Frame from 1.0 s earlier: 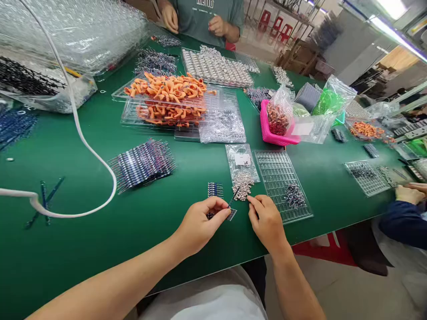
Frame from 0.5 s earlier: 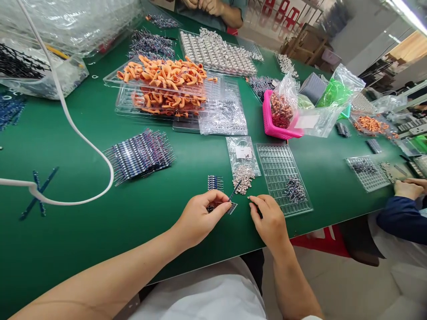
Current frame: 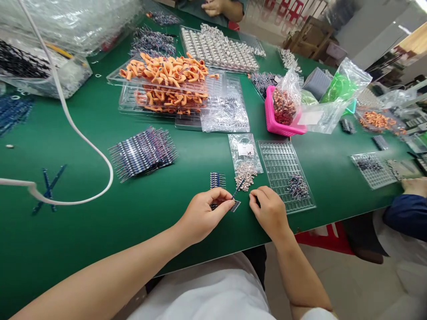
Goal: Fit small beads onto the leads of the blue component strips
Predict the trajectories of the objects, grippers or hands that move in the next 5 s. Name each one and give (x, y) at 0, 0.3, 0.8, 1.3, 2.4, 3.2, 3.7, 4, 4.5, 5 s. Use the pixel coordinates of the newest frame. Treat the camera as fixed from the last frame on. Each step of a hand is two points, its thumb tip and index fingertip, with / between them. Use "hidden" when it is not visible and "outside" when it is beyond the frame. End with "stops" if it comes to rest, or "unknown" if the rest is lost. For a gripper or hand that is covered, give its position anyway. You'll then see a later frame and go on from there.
blue component strip with wire leads: (236, 197) (243, 208) (246, 215) (243, 210) (237, 204) (238, 204) stops
small pale bead: (251, 200) (251, 204) (249, 204) (247, 203) (244, 207) stops
left hand: (235, 202)/(233, 206) (241, 212)/(239, 217) (243, 220)/(243, 223) (247, 217)/(240, 219) (240, 205)/(234, 208) (237, 207)/(235, 211) (239, 210)/(236, 212) (240, 210)/(237, 209) (240, 210)/(237, 212) (239, 209)/(236, 212)
right hand: (254, 194)/(250, 197) (253, 206)/(251, 209) (251, 208)/(249, 206) (249, 208)/(250, 205) (247, 208)/(246, 211) (244, 210)/(243, 212) (245, 211)/(244, 215) (246, 211)/(244, 215) (246, 210)/(245, 212) (245, 210)/(246, 211)

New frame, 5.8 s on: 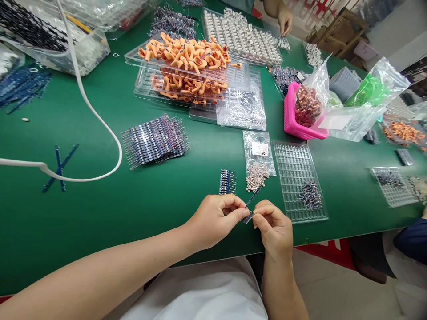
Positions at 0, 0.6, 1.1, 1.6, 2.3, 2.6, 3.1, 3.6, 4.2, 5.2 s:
left hand: (249, 211)/(247, 217) (248, 217)/(246, 225) (250, 218)/(247, 227) (249, 218)/(247, 228) (249, 219)/(247, 229) (251, 216)/(244, 221) (249, 214)/(241, 219) (247, 213)/(243, 220) (251, 213)/(242, 216) (249, 217)/(248, 224)
right hand: (254, 214)/(255, 216) (252, 222)/(251, 220) (252, 223)/(253, 221) (251, 224)/(253, 220) (251, 225)/(252, 222) (254, 219)/(252, 218) (253, 218)/(251, 215) (252, 220)/(250, 217) (253, 218)/(250, 217) (257, 219)/(255, 218)

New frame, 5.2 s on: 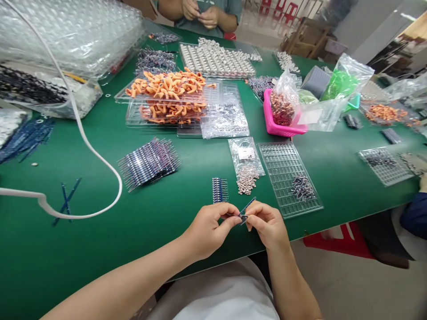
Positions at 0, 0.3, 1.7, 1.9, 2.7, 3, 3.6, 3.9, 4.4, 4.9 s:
blue component strip with wire leads: (244, 213) (245, 222) (231, 198) (232, 198) (243, 213) (245, 216) (243, 214) (241, 211) (238, 207) (237, 208)
small pale bead: hidden hidden (250, 196) (250, 196) (250, 211) (250, 209) (249, 207) (247, 208) (244, 210) (245, 212)
left hand: (239, 217)/(239, 224) (241, 223)/(240, 231) (232, 201)/(229, 205) (233, 201)/(230, 205) (241, 218)/(239, 221) (242, 221)/(239, 225) (245, 219)/(238, 222) (243, 216)/(237, 219) (244, 213)/(234, 215) (242, 211)/(232, 213)
right hand: (248, 218)/(247, 218) (259, 218)/(258, 219) (257, 202)/(251, 198) (256, 202)/(250, 197) (254, 211)/(252, 215) (252, 210)/(250, 212) (251, 211)/(251, 209) (249, 211)/(249, 208) (247, 213)/(244, 209) (247, 215)/(247, 215)

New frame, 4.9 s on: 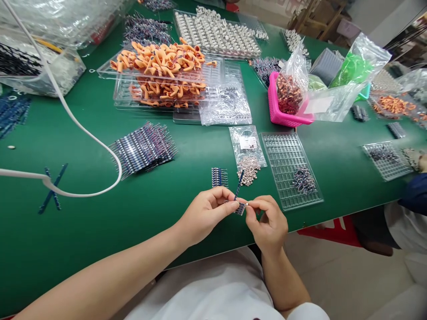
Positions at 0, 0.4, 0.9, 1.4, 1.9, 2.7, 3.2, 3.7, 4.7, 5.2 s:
blue component strip with wire leads: (239, 199) (242, 199) (242, 199) (242, 199) (241, 201) (240, 209) (240, 212) (240, 211) (244, 201) (251, 217)
left hand: (245, 203)/(233, 205) (242, 203)/(238, 205) (243, 203)/(239, 205) (242, 203)/(238, 205) (242, 204)/(237, 207) (241, 208)/(236, 214) (242, 211)/(237, 219) (241, 212)/(236, 221) (241, 207)/(242, 208) (244, 220)/(243, 226)
right hand: (248, 206)/(248, 207) (250, 206)/(249, 208) (249, 206)/(247, 208) (249, 205)/(248, 208) (247, 206)/(247, 210) (245, 211)/(244, 211) (244, 216)/(244, 214) (243, 217)/(243, 215) (250, 207)/(249, 208) (253, 217)/(252, 219)

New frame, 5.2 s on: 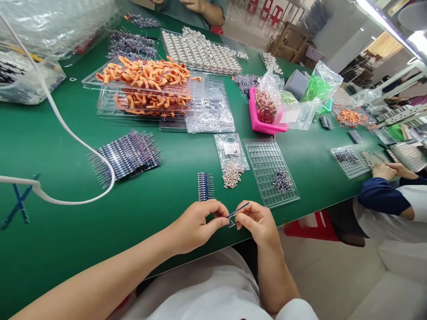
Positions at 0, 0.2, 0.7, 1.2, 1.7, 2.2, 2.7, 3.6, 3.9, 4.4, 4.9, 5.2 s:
blue component strip with wire leads: (234, 216) (227, 202) (219, 189) (221, 188) (220, 190) (232, 209) (232, 209) (224, 199) stops
small pale bead: hidden hidden hidden (236, 185) (236, 184) hidden hidden (231, 199) (231, 201) stops
left hand: (227, 218)/(226, 224) (224, 205)/(223, 211) (218, 195)/(216, 199) (219, 195)/(217, 199) (219, 196)/(218, 200) (226, 214)/(225, 217) (227, 213)/(226, 216) (227, 204)/(220, 206) stops
right hand: (236, 216)/(235, 218) (272, 193)/(271, 191) (260, 193)/(256, 188) (241, 190)/(234, 186) (239, 184)/(237, 188) (238, 204)/(239, 206) (235, 203)/(236, 205) (232, 204)/(231, 200) (232, 205)/(231, 202) (233, 205)/(232, 206) stops

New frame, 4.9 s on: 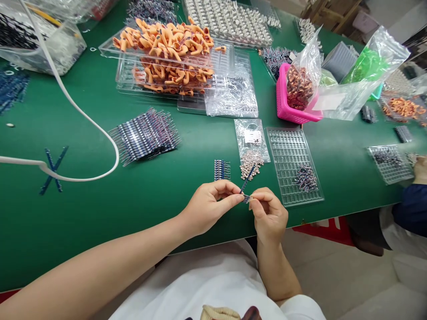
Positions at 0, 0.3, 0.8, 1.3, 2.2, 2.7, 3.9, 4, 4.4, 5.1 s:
blue component strip with wire leads: (245, 190) (244, 191) (245, 191) (245, 191) (244, 192) (244, 192) (244, 192) (244, 192) (244, 193) (243, 200)
left hand: (246, 198)/(241, 197) (245, 198)/(240, 197) (243, 197)/(240, 199) (243, 198)/(241, 198) (243, 198)/(240, 199) (242, 197)/(239, 199) (242, 197)/(239, 200) (243, 197)/(240, 200) (243, 198)/(239, 200) (242, 202)/(240, 210)
right hand: (252, 199)/(251, 200) (251, 199)/(250, 200) (250, 200)/(251, 200) (249, 200)/(251, 200) (250, 201)/(249, 200) (250, 200)/(250, 201) (250, 200)/(250, 201) (250, 199)/(250, 201) (249, 199)/(249, 201) (246, 209)/(247, 205)

